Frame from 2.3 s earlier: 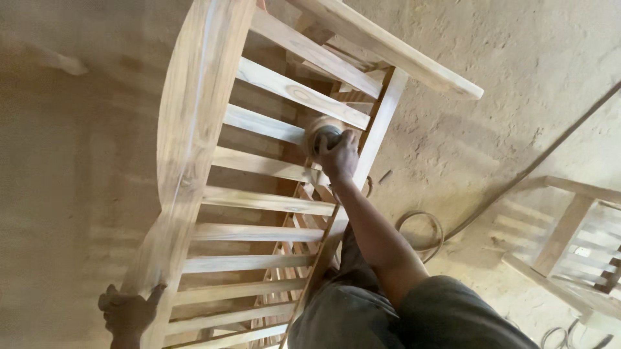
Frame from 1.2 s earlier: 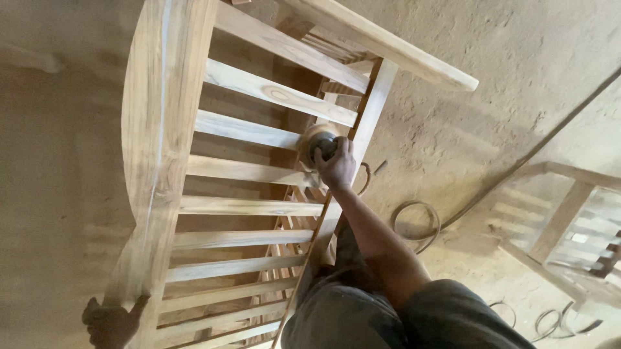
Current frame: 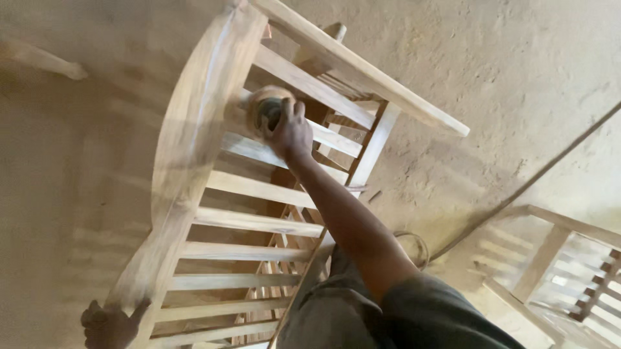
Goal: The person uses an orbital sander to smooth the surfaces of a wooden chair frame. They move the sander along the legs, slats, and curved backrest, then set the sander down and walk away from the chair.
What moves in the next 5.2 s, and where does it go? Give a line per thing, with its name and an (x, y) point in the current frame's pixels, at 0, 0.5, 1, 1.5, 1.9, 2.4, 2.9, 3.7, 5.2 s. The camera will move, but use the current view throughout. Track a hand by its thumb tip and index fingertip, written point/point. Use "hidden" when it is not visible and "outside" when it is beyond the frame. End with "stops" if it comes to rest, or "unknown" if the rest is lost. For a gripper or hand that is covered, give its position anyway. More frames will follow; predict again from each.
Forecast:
orbital sander with air hose: (271, 112) (336, 145) (318, 130) (350, 148) (348, 147) (333, 93) (278, 59) (351, 104) (314, 79)
left hand: (151, 292)/(94, 303) (149, 284)/(113, 298) unknown
right hand: (268, 121)/(291, 101) (334, 140)/(352, 142) (312, 139)/(331, 126) (347, 152)/(362, 144) (345, 151)/(361, 140) (334, 89)/(354, 87) (274, 56)/(299, 42) (352, 98)/(371, 96) (312, 75)/(334, 67)

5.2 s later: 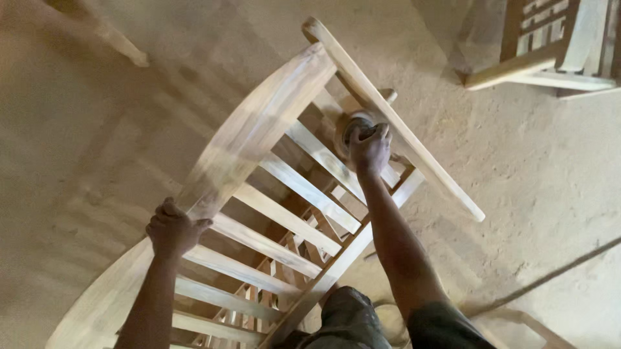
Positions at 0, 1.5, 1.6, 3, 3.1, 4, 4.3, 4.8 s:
orbital sander with air hose: (357, 133) (348, 162) (337, 153) (307, 216) (289, 206) (301, 282) (293, 321) (210, 277)
left hand: (209, 221)/(168, 200) (217, 214)/(175, 192) (218, 214)/(175, 192) (217, 212)/(175, 188) (216, 213)/(176, 190) outside/(215, 342) outside outside
right hand: (357, 129)/(378, 128) (342, 150)/(351, 152) (331, 140)/(341, 139) (297, 201)/(305, 201) (276, 193)/(288, 186) (289, 262)/(292, 270) (280, 302)/(285, 308) (185, 267)/(200, 263)

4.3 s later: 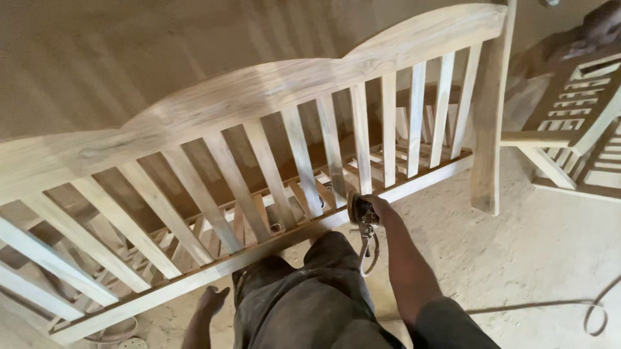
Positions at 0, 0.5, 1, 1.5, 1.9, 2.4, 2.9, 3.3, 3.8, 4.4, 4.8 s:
orbital sander with air hose: (360, 208) (342, 127) (314, 161) (320, 221) (283, 176) (232, 160) (260, 251) (219, 243) (154, 193) (190, 275) (160, 258)
left hand: (239, 278)/(219, 277) (202, 278)/(193, 280) (221, 283)/(213, 280) (227, 330)/(214, 332) (185, 329)/(178, 321) outside outside outside outside outside outside
right hand: (357, 188)/(355, 196) (335, 105)/(335, 114) (307, 140)/(308, 142) (315, 210)/(315, 209) (280, 159)/(279, 161) (224, 144)/(241, 143) (252, 226)/(252, 233) (218, 222)/(217, 228) (138, 179)/(159, 175) (185, 255)/(181, 263) (158, 239)/(169, 242)

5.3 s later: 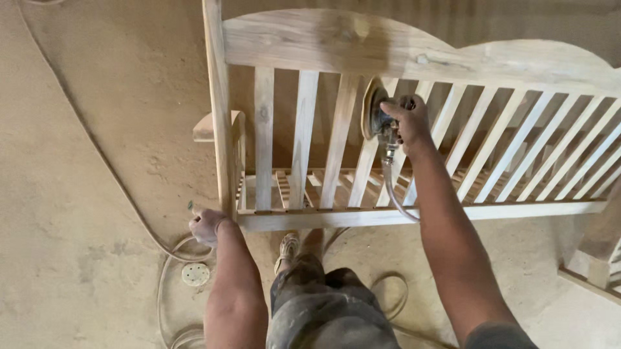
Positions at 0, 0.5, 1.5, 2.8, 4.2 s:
orbital sander with air hose: (379, 112) (333, 213) (272, 113) (284, 209) (389, 127)
left hand: (189, 208)/(200, 218) (192, 208)/(204, 216) (194, 204)/(204, 212) (196, 204)/(209, 212) (204, 211)/(215, 219)
right hand: (380, 99)/(392, 97) (336, 196)/(333, 199) (276, 101)/(289, 105) (281, 222)/(265, 221) (385, 143)/(375, 131)

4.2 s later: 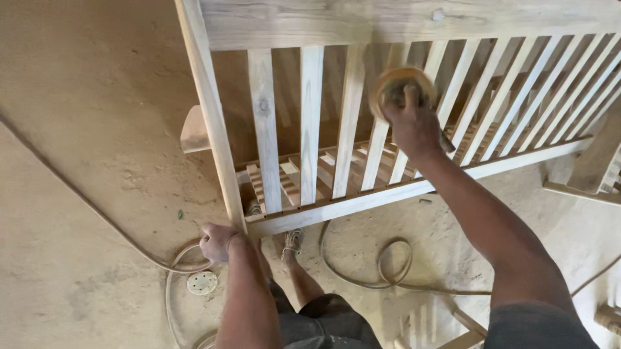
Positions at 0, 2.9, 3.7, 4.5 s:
orbital sander with air hose: (402, 96) (486, 163) (515, 153) (596, 62)
left hand: (205, 227)/(219, 233) (294, 200)/(266, 220) (470, 127)/(432, 102) (452, 130)/(421, 104)
right hand: (398, 116)/(386, 103) (483, 172)/(477, 160) (513, 161)/(504, 153) (583, 76)/(610, 54)

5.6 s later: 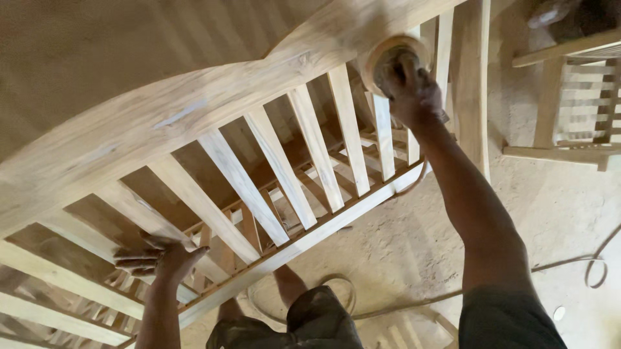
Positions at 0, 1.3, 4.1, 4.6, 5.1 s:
orbital sander with air hose: (397, 68) (465, 36) hidden hidden hidden
right hand: (393, 93)/(386, 69) (451, 55)/(467, 23) outside outside outside

